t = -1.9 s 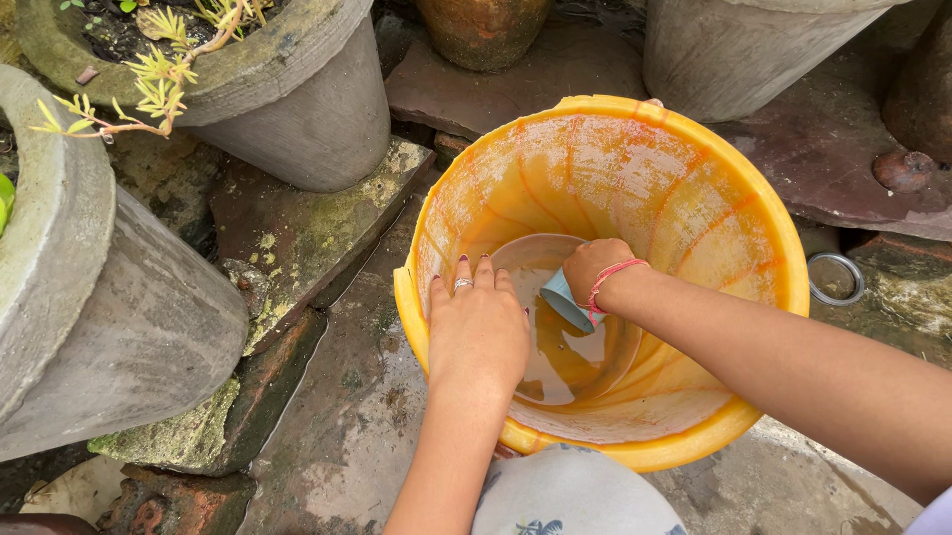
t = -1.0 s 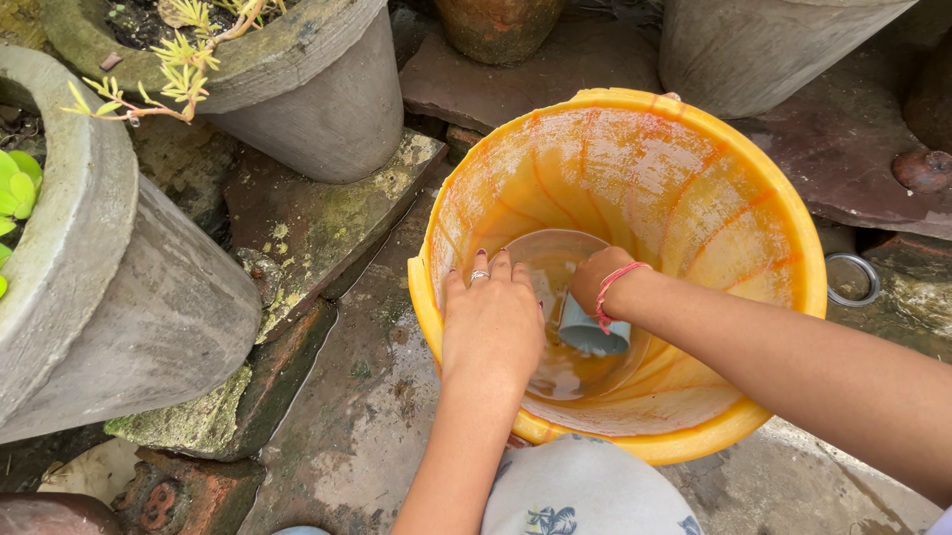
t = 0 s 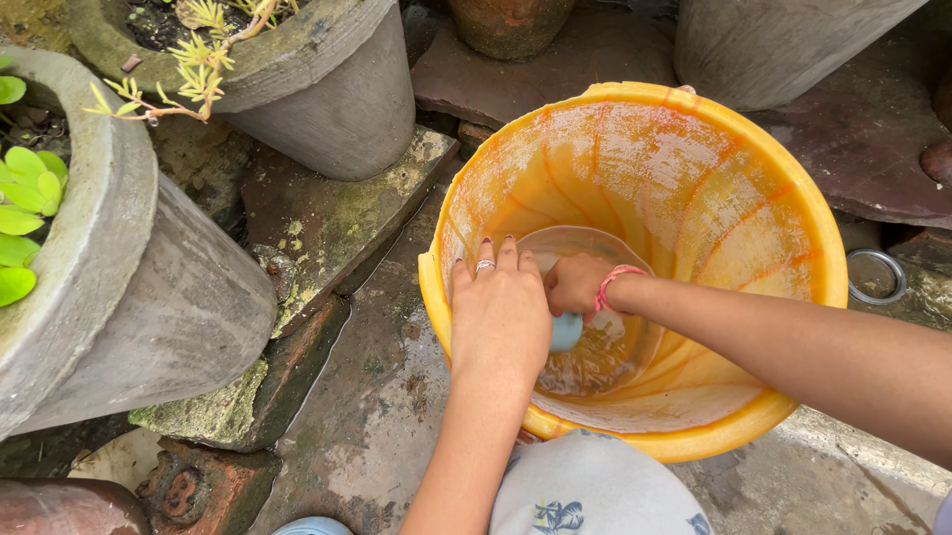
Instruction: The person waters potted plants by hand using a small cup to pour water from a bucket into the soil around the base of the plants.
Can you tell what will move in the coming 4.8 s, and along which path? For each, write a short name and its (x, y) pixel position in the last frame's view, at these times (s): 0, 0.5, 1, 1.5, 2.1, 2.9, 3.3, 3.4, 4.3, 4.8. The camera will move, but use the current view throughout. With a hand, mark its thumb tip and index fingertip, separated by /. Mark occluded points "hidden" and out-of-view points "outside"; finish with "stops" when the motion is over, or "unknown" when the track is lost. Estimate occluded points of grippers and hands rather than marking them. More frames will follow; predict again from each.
light blue plastic mug: (564, 328) (568, 297) (575, 246) (536, 143) (147, 89) (114, 37) (115, 39) (111, 36) (86, 44) (76, 49)
left hand: (527, 292)/(517, 252) (526, 271)/(519, 253) (522, 269)/(517, 220) (489, 342)/(433, 253) (131, 322)/(51, 242) (44, 300)/outside (19, 315)/outside (19, 315)/outside (37, 307)/outside (34, 309)/outside
right hand: (551, 307)/(551, 310) (544, 274)/(565, 285) (593, 242)/(606, 253) (577, 147)/(589, 153) (177, 99)/(254, 76) (94, 33)/(168, 7) (116, 49)/outside (116, 52)/outside (92, 64)/outside (86, 75)/outside

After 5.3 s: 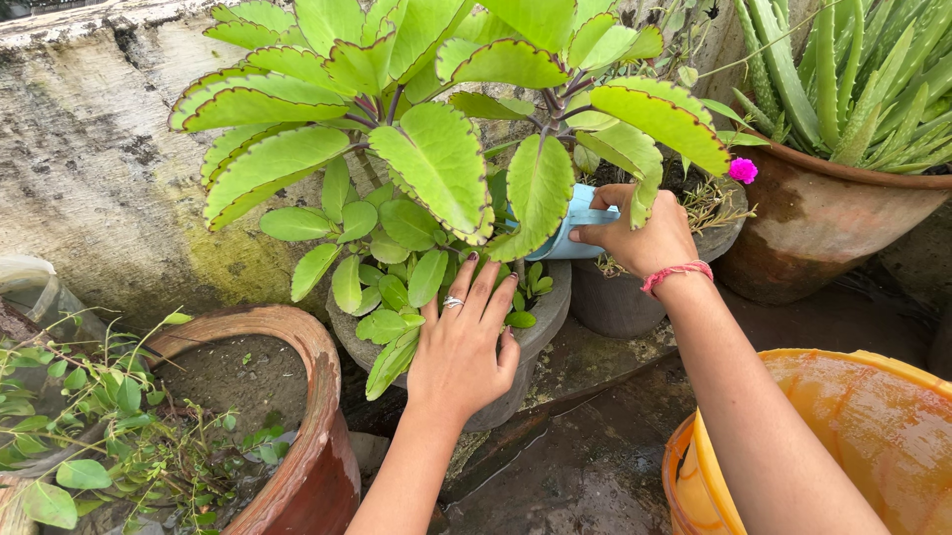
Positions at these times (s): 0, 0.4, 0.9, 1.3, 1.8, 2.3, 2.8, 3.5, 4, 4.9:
light blue plastic mug: (573, 226) (573, 227) (572, 227) (570, 227) (569, 228) (568, 228) (568, 226) (558, 218) (546, 216) (543, 216)
right hand: (574, 240)/(599, 210) (574, 240)/(600, 210) (573, 240)/(598, 210) (572, 241)/(597, 211) (572, 242)/(595, 212) (571, 241)/(594, 211) (573, 236)/(598, 209) (578, 233)/(587, 200) (561, 237)/(576, 195) (557, 239)/(570, 192)

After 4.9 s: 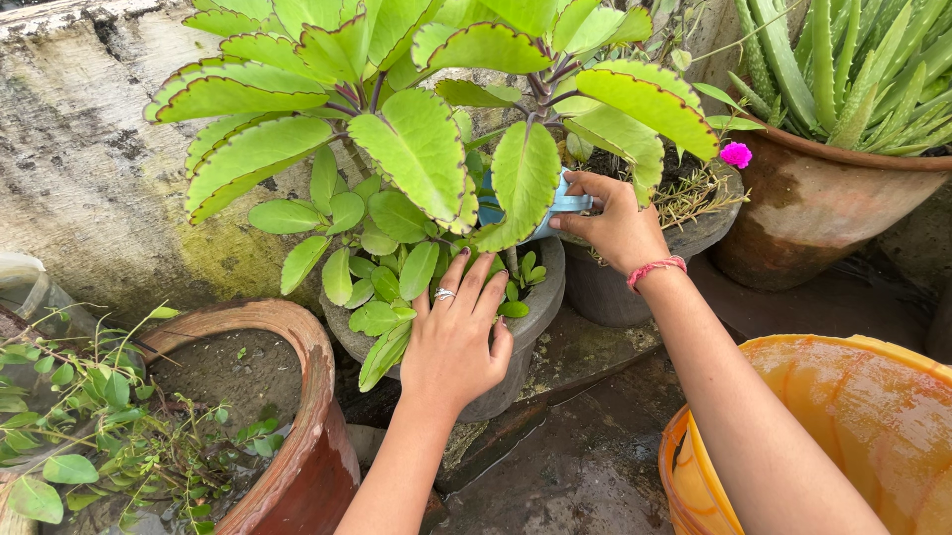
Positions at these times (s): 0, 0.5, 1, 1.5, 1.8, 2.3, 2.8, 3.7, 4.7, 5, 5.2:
light blue plastic mug: (537, 205) (533, 206) (529, 206) (527, 206) (526, 207) (525, 206) (524, 204) (521, 203) stops
right hand: (551, 228)/(564, 181) (549, 223)/(567, 199) (543, 224)/(561, 200) (543, 225)/(561, 198) (544, 225)/(558, 197) (544, 225)/(557, 198) (542, 226)/(554, 198) (544, 226)/(551, 193) (544, 224)/(543, 193) stops

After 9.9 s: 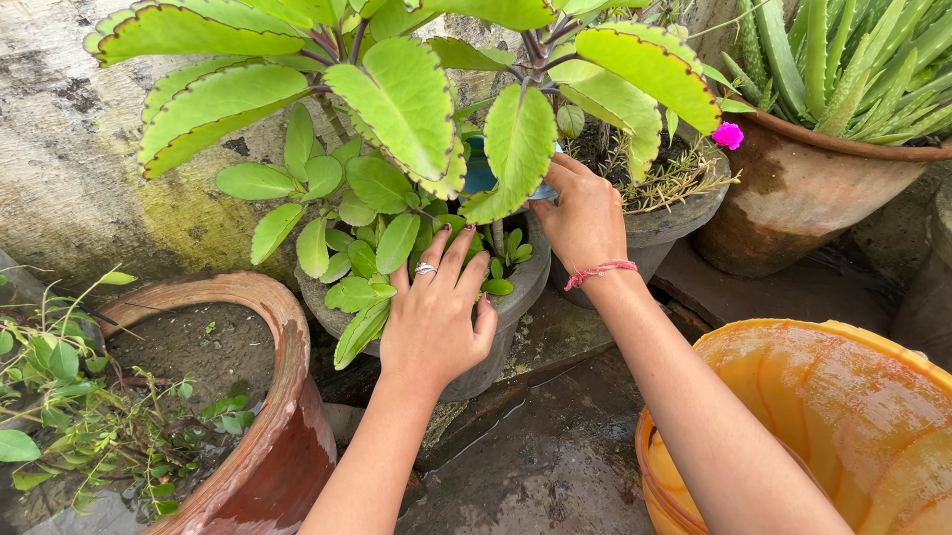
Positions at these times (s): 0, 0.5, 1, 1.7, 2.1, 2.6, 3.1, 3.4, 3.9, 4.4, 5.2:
light blue plastic mug: (504, 174) (503, 172) (502, 170) (502, 171) (503, 171) (502, 170) (503, 170) (503, 170) (581, 220) (405, 272) (76, 41)
left hand: (478, 299)/(478, 259) (478, 298)/(478, 258) (478, 297)/(476, 255) (478, 297)/(476, 255) (479, 297)/(476, 256) (479, 298)/(476, 257) (479, 297)/(477, 257) (478, 297)/(476, 257) (488, 303)/(479, 247) (449, 371)/(352, 290) (22, 83)/(63, 71)
right hand: (531, 199)/(528, 165) (531, 201)/(528, 163) (530, 199)/(532, 166) (531, 199)/(531, 167) (529, 199)/(531, 166) (533, 199)/(533, 166) (531, 199)/(532, 167) (531, 198)/(535, 167) (605, 201)/(635, 191) (500, 241)/(511, 242) (432, 302)/(452, 286)

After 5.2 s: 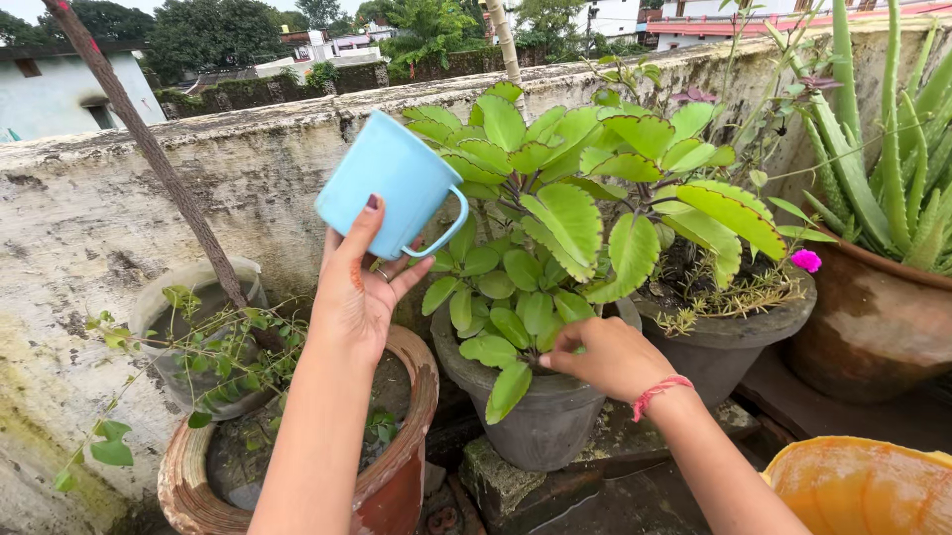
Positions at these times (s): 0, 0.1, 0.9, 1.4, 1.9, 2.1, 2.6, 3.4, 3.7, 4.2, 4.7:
light blue plastic mug: (388, 186) (398, 186) (402, 236) (369, 298) (445, 246) (449, 228) (451, 232) (457, 237) (459, 236) (447, 249) (448, 322)
left hand: (375, 209)/(364, 197) (386, 202)/(367, 190) (395, 244)/(371, 235) (353, 311)/(357, 304) (448, 251)/(398, 259) (455, 226)/(403, 233) (451, 228)/(414, 229) (463, 240)/(417, 226) (466, 241)/(417, 230) (431, 245)/(430, 248) (430, 349)/(435, 325)
right hand: (548, 366)/(561, 357) (551, 373)/(562, 353) (550, 386)/(534, 343) (552, 386)/(537, 345) (552, 387)/(535, 344) (552, 387)/(535, 346) (550, 385)/(534, 346) (550, 385)/(535, 350) (543, 382)/(537, 352) (540, 377)/(536, 348) (551, 355)/(539, 326)

